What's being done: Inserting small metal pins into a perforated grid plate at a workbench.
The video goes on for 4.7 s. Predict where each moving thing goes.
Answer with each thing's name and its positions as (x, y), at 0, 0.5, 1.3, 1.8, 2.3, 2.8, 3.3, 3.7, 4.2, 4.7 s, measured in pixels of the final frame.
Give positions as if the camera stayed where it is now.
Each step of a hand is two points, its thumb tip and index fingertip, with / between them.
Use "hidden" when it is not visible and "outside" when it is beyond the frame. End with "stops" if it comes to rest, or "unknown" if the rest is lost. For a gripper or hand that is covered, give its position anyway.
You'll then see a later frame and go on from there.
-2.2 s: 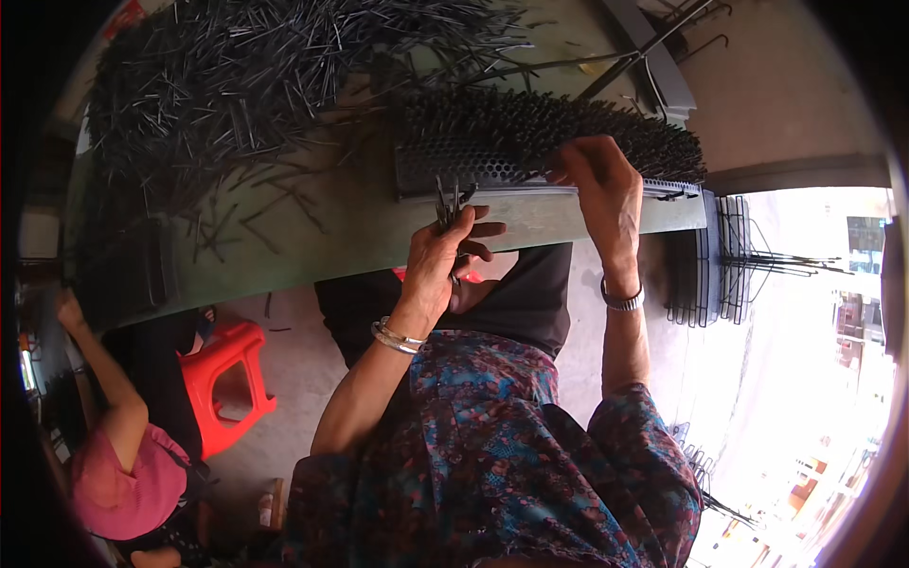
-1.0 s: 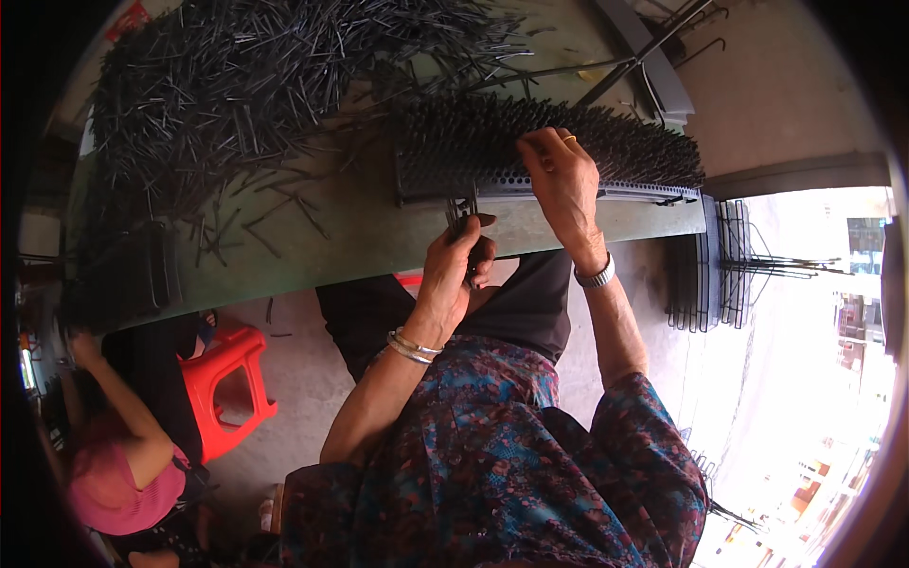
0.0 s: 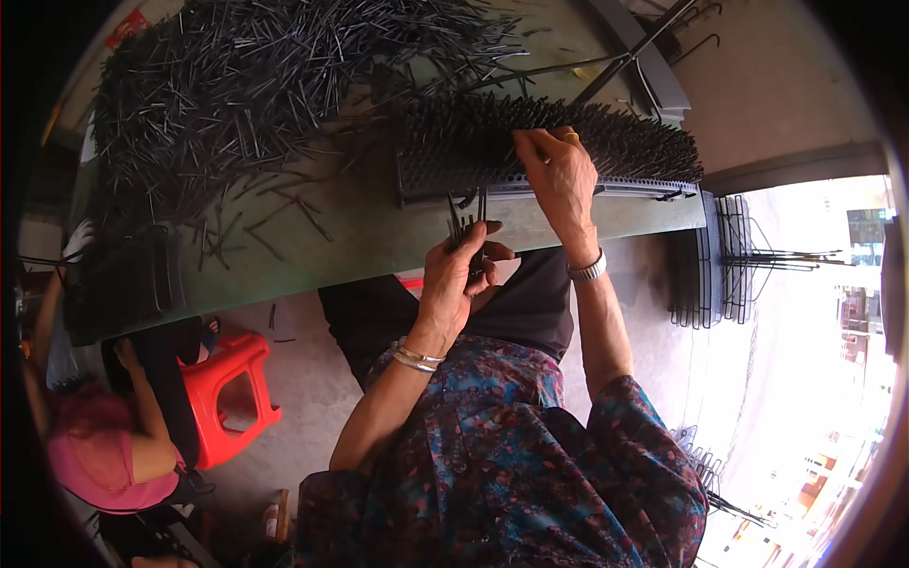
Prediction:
small bunch of dark metal pins: (466, 223) (470, 221) (474, 235) (448, 227) (466, 223) (467, 220) (463, 225) (462, 223) (469, 227) (473, 229)
left hand: (481, 220)/(500, 230) (484, 222)/(502, 232) (495, 229)/(508, 242) (468, 220)/(490, 234) (483, 220)/(504, 242) (481, 220)/(501, 239) (477, 225)/(495, 244) (476, 226)/(495, 247) (481, 228)/(500, 248) (483, 229)/(502, 249)
right hand: (522, 139)/(526, 137) (526, 148)/(532, 148) (503, 205)/(498, 207) (555, 159)/(551, 155) (530, 144)/(529, 139) (514, 150)/(518, 144) (513, 146)/(519, 142) (516, 141)/(521, 136) (516, 140)/(519, 136) (506, 144)/(507, 134)

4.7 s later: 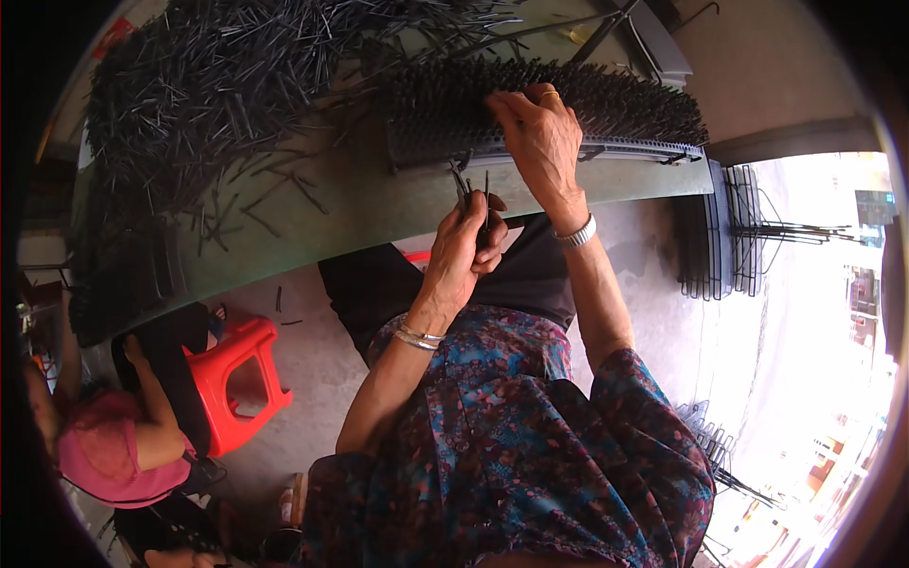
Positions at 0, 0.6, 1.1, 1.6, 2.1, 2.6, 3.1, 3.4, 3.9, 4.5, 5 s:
small bunch of dark metal pins: (467, 192) (476, 194) (470, 191) (471, 192) (467, 195) (472, 190) (447, 194) (431, 173) (353, 266) (395, 246) (449, 236)
left hand: (478, 191)/(499, 211) (489, 190)/(513, 210) (485, 193)/(498, 218) (483, 196)/(509, 212) (480, 197)/(506, 215) (481, 193)/(509, 201) (468, 179)/(495, 190) (445, 162)/(468, 171) (365, 247)/(388, 252) (410, 242)/(408, 270) (469, 237)/(475, 260)
right hand: (498, 105)/(499, 95) (510, 172)/(506, 171) (534, 114)/(537, 112) (521, 124)/(526, 122) (511, 113)/(520, 110) (516, 130)/(521, 122) (543, 129)/(545, 127) (554, 108)/(558, 105) (539, 107)/(539, 101) (533, 116)/(538, 113) (521, 146)/(525, 132)

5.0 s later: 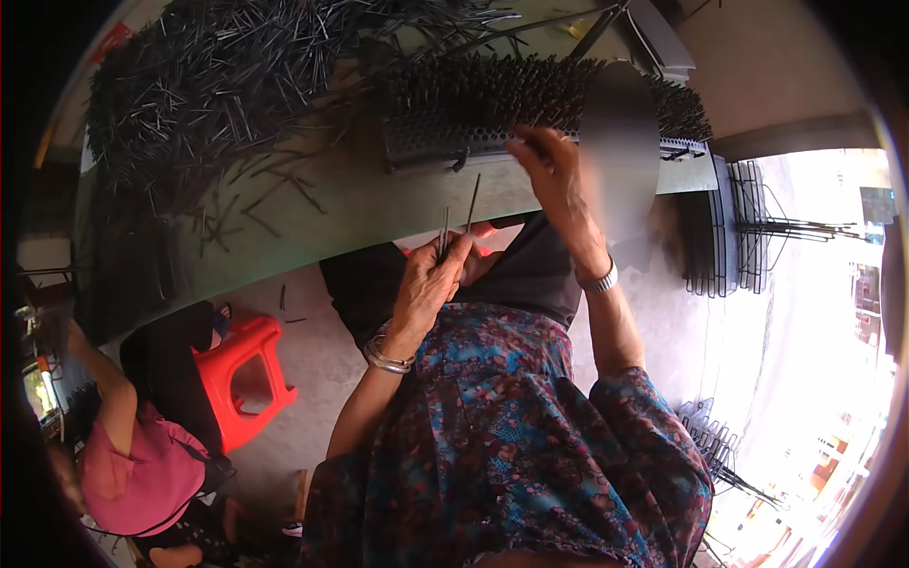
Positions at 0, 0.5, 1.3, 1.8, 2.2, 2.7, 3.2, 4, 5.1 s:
small bunch of dark metal pins: (446, 236) (435, 215) (448, 196) (448, 183) (445, 183) (460, 179) (477, 179) hidden hidden
left hand: (466, 237)/(473, 259) (444, 218)/(465, 225) (453, 202)/(478, 213) (455, 195)/(480, 201) (453, 191)/(479, 193) (468, 194)/(494, 197) (483, 196)/(507, 200) (479, 185)/(494, 184) (477, 199)/(500, 206)
right hand: (518, 144)/(522, 129) (512, 87)/(518, 85) (499, 78)/(504, 74) (480, 108)/(486, 99) (517, 100)/(518, 96) (494, 98)/(493, 88) (499, 93)/(503, 90) (519, 116)/(523, 110) (502, 109)/(509, 106)

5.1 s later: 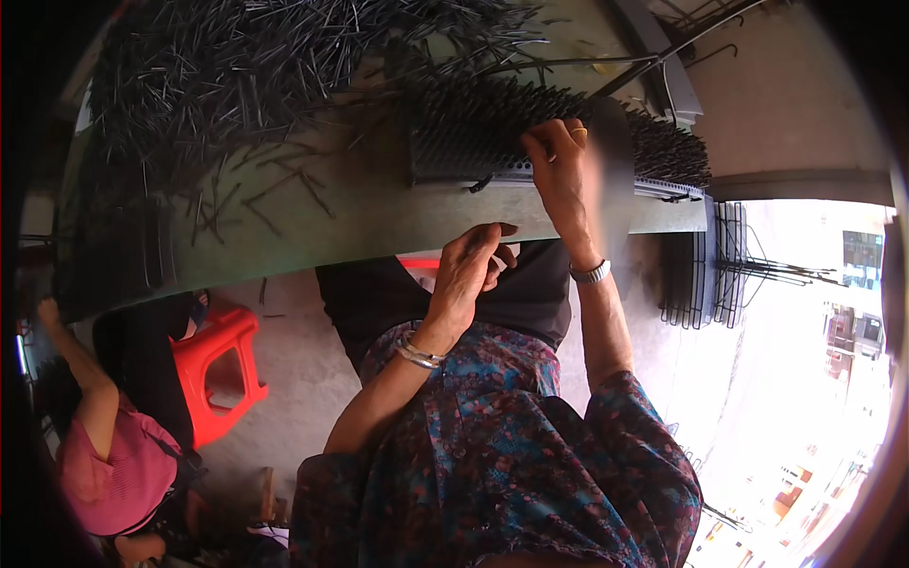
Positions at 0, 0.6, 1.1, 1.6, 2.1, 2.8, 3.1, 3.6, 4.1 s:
left hand: (496, 224)/(515, 233) (496, 227)/(514, 235) (501, 231)/(517, 238) (500, 232)/(517, 240) (499, 215)/(518, 228) (508, 230)/(518, 255) (504, 224)/(518, 246) (491, 226)/(511, 243) (510, 233)/(525, 243)
right hand: (530, 137)/(536, 135) (540, 135)/(542, 132) (543, 131)/(546, 132) (547, 133)/(550, 133) (559, 139)/(564, 134) (524, 220)/(524, 202) (534, 202)/(534, 194) (551, 143)/(554, 134) (524, 204)/(522, 191)

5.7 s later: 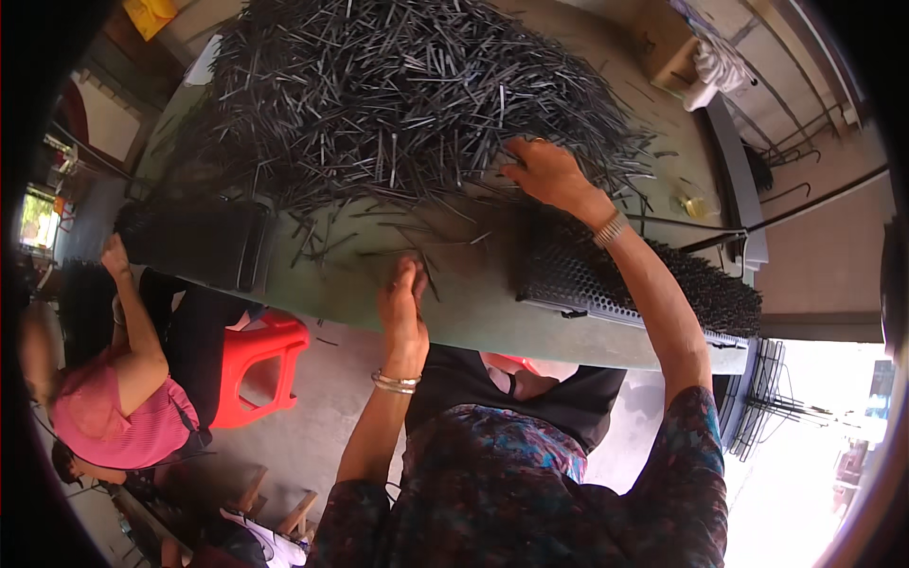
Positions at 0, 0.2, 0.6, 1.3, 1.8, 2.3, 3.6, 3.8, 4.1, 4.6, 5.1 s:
left hand: (409, 265)/(413, 256) (368, 228)/(362, 223) (401, 192)/(400, 189) (416, 206)/(421, 202) (425, 207)/(432, 204) (423, 220)/(434, 217) (425, 249)/(435, 243) (426, 250)/(436, 246) (434, 237)/(441, 232) (439, 197)/(445, 203) (420, 168)/(441, 171)
right hand: (506, 170)/(509, 153) (458, 164)/(465, 132) (454, 175)/(465, 150) (490, 145)/(464, 124) (473, 150)/(469, 132) (465, 194)/(482, 186) (526, 179)/(512, 155) (524, 178)/(507, 151) (458, 192)/(455, 162) (460, 181)/(467, 168) (448, 188)/(457, 177)

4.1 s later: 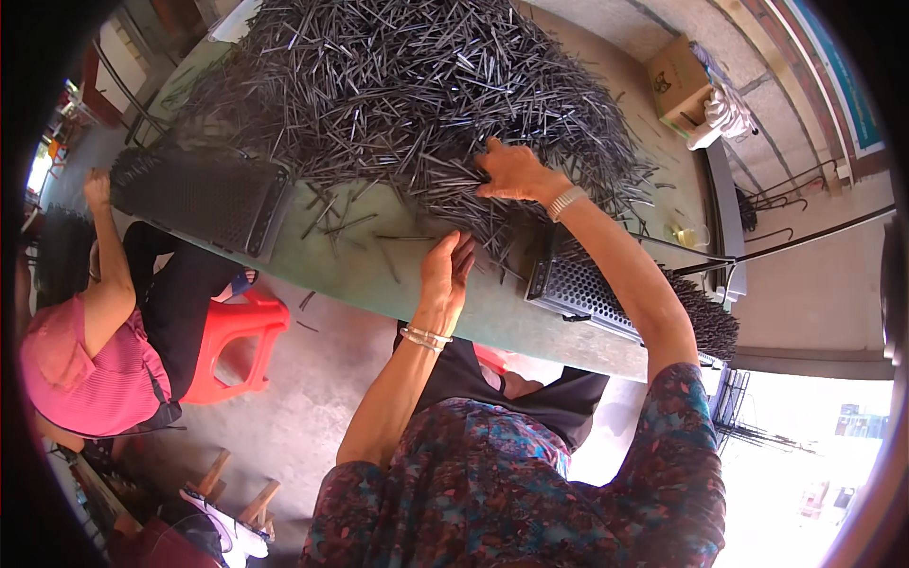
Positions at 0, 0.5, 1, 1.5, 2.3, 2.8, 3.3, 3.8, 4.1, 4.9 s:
thick bundle of dark metal pins: hidden hidden (460, 193) (477, 193) (481, 174) (450, 173) (490, 187) (473, 200) (479, 194) (436, 206)
left hand: (452, 231)/(457, 229) (461, 194)/(464, 201) (449, 164)/(466, 170) (464, 163)/(476, 175) (457, 130)/(459, 133) (465, 155)/(462, 156) (501, 204)/(478, 178) (502, 210)/(474, 175) (496, 211)/(478, 195) (432, 172)/(438, 174)
right hand: (481, 193)/(481, 165) (482, 183)/(488, 172) (472, 187)/(480, 179) (476, 205)/(475, 191) (508, 183)/(511, 167) (488, 202)/(497, 211) (468, 179)/(485, 169) (482, 168)/(475, 176) (517, 140)/(489, 151) (474, 198)/(494, 189)

